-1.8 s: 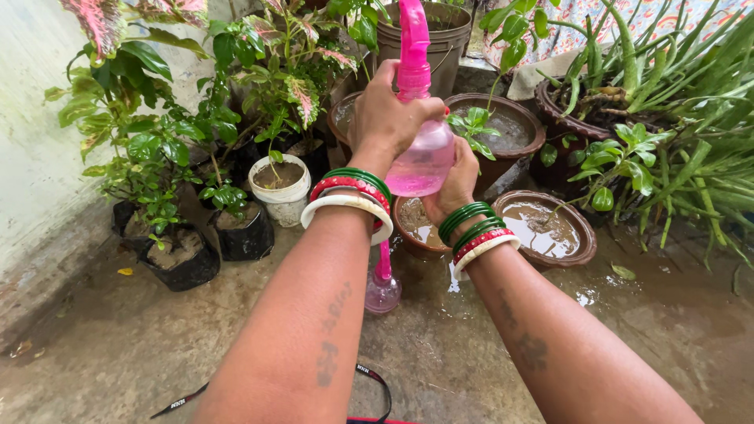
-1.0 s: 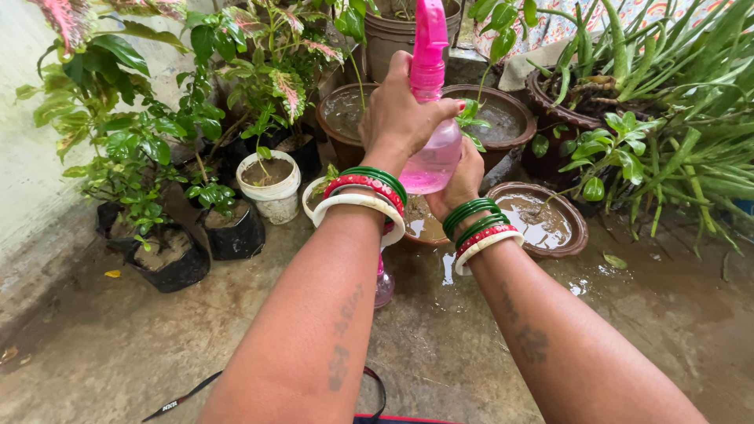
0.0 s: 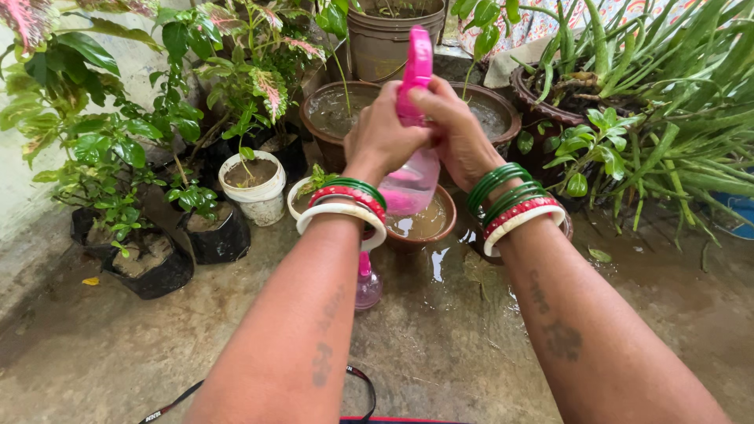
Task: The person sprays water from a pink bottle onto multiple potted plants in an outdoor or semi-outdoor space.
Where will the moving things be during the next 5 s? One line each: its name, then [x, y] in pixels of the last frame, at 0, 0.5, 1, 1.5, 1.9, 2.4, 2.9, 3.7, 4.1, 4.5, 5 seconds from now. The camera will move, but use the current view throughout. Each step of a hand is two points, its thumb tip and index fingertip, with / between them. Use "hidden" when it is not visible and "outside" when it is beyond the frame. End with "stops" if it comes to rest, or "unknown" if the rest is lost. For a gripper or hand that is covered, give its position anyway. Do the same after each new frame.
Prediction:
pink spray bottle: [411, 137] [443, 142] [454, 141] [456, 144] [456, 145] [453, 141] [445, 139] [465, 144] [487, 155] [478, 188] [508, 229]
left hand: [430, 128]/[408, 87] [457, 133]/[443, 108] [462, 134]/[449, 91] [469, 139]/[455, 92] [469, 142]/[449, 107] [466, 136]/[446, 95] [456, 131]/[437, 88] [475, 138]/[457, 90] [504, 156]/[480, 100] [488, 192]/[484, 168] [499, 263]/[505, 222]
right hand: [415, 99]/[407, 86] [430, 72]/[443, 96] [450, 80]/[463, 94] [455, 87]/[465, 100] [445, 88]/[454, 93] [443, 82]/[457, 79] [431, 79]/[448, 73] [455, 82]/[473, 96] [478, 89]/[492, 100] [485, 113]/[504, 130] [521, 161]/[524, 177]

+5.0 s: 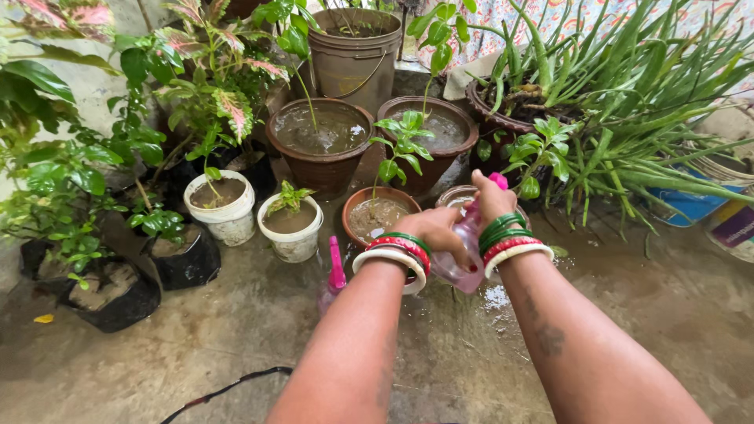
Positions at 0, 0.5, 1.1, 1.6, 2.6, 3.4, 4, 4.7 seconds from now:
pink spray bottle: [469, 236] [482, 241] [493, 232] [524, 217] [574, 207] [604, 195] [634, 172] [607, 178]
left hand: [462, 269]/[466, 230] [474, 267]/[481, 223] [487, 264]/[484, 222] [524, 256]/[511, 194] [531, 249]/[534, 193] [554, 245]/[561, 187] [567, 237]/[569, 163] [552, 232]/[559, 171]
right hand: [476, 171]/[480, 186] [489, 194]/[494, 195] [493, 179]/[496, 183] [533, 176]/[533, 177] [594, 161]/[602, 167] [637, 149]/[660, 154] [681, 125]/[706, 121] [639, 129]/[651, 125]

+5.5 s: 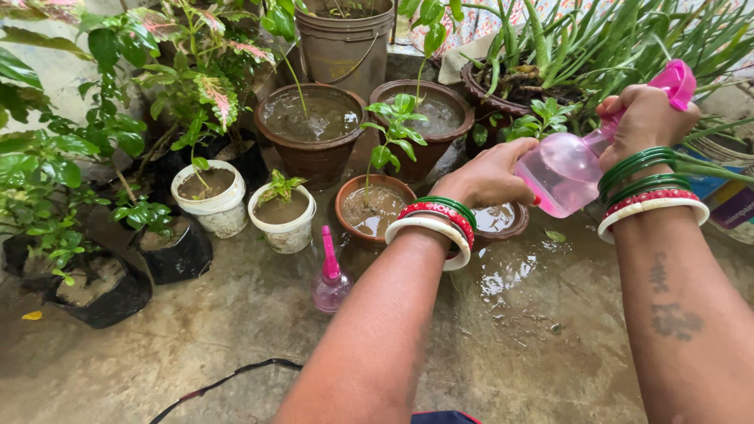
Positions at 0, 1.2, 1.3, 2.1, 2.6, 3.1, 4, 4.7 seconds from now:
pink spray bottle: [589, 151] [538, 137] [539, 137] [525, 139] [498, 140] [442, 149] [370, 146] [362, 152]
left hand: [536, 201]/[542, 148] [494, 189]/[490, 131] [496, 190]/[492, 135] [481, 196]/[479, 146] [457, 197]/[454, 151] [417, 204]/[406, 148] [367, 211]/[343, 152] [367, 211]/[351, 156]
right hand: [619, 98]/[633, 95] [573, 88]/[583, 85] [572, 88]/[587, 89] [554, 91]/[564, 85] [519, 85]/[526, 79] [453, 96]/[454, 90] [365, 93]/[366, 80] [353, 99]/[350, 93]

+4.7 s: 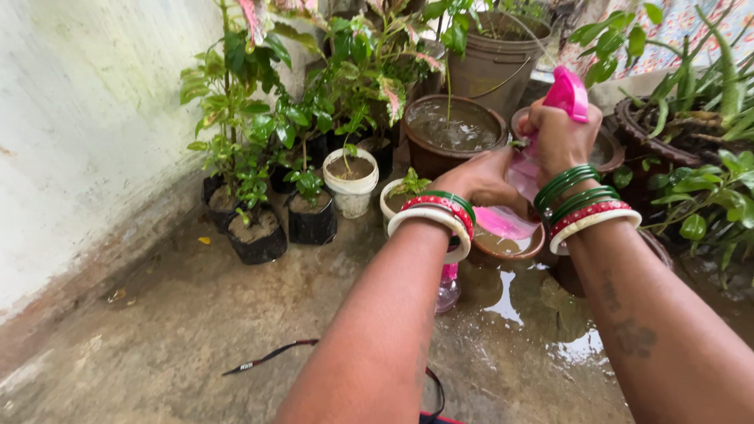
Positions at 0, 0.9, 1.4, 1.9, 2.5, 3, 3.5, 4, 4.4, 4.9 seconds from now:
pink spray bottle: [530, 165] [544, 158] [517, 150] [518, 147] [508, 147] [502, 148] [496, 147] [488, 152] [481, 145] [479, 147]
left hand: [526, 220]/[513, 166] [539, 217]/[534, 170] [526, 196]/[523, 147] [526, 194]/[510, 139] [516, 190]/[507, 139] [510, 191]/[501, 142] [506, 187]/[496, 140] [499, 190]/[468, 112] [497, 155]/[457, 80] [500, 143]/[467, 93]
right hand: [535, 115]/[534, 108] [534, 112]/[540, 90] [509, 102]/[513, 93] [520, 86]/[518, 87] [512, 94]/[509, 91] [503, 97]/[501, 93] [496, 98]/[495, 95] [477, 105]/[482, 95] [465, 104]/[467, 81] [455, 99]/[463, 82]

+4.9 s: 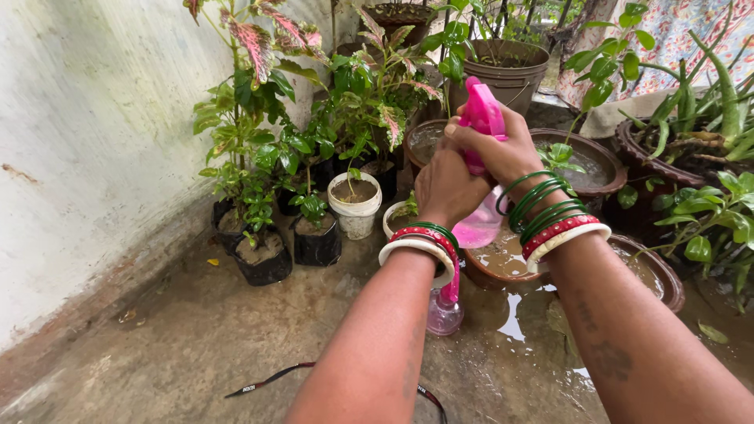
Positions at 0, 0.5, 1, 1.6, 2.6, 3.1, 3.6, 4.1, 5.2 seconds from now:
pink spray bottle: [476, 173] [430, 172] [467, 169] [451, 166] [428, 164] [409, 161] [398, 164] [390, 166] [418, 153]
left hand: [496, 169]/[463, 122] [446, 156]/[413, 142] [501, 171]/[446, 109] [478, 160]/[448, 121] [451, 158]/[419, 127] [426, 157]/[400, 127] [414, 160]/[391, 135] [413, 159]/[384, 130] [449, 152]/[406, 102]
right hand: [451, 129]/[459, 112] [476, 153]/[442, 170] [495, 167]/[468, 177] [483, 157]/[463, 164] [455, 160]/[438, 168] [439, 160]/[424, 165] [428, 162]/[414, 166] [421, 162]/[406, 166] [450, 146]/[429, 151]

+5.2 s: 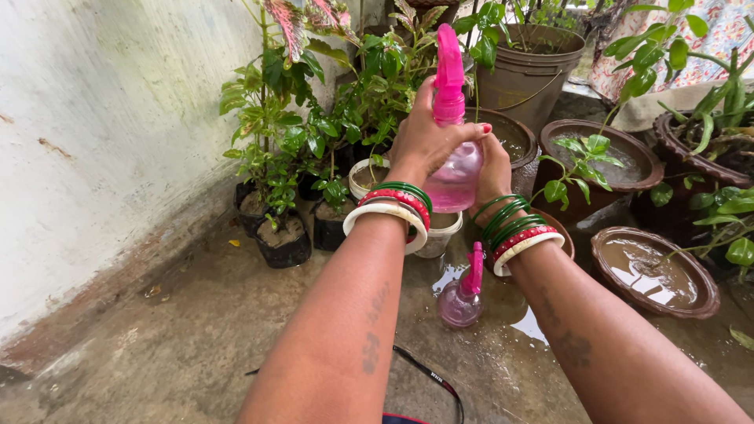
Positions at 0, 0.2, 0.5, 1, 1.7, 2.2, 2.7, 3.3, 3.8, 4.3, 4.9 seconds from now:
pink spray bottle: [450, 134] [453, 131] [455, 132] [456, 133] [480, 134] [497, 137] [507, 139] [503, 144] [512, 149] [528, 152] [544, 151]
left hand: [486, 133]/[441, 80] [484, 128]/[448, 92] [483, 127]/[447, 76] [483, 129]/[451, 81] [508, 135]/[472, 60] [530, 140]/[497, 72] [538, 140]/[509, 85] [534, 145]/[507, 86] [543, 151]/[517, 93] [561, 153]/[536, 114] [578, 151]/[554, 110]
right hand: [484, 129]/[461, 133] [486, 131]/[468, 133] [490, 132]/[474, 136] [491, 136]/[474, 139] [517, 138]/[498, 141] [536, 143]/[516, 146] [544, 146]/[522, 149] [539, 151]/[519, 155] [547, 156]/[527, 158] [560, 160]/[539, 161] [578, 157]/[557, 159]

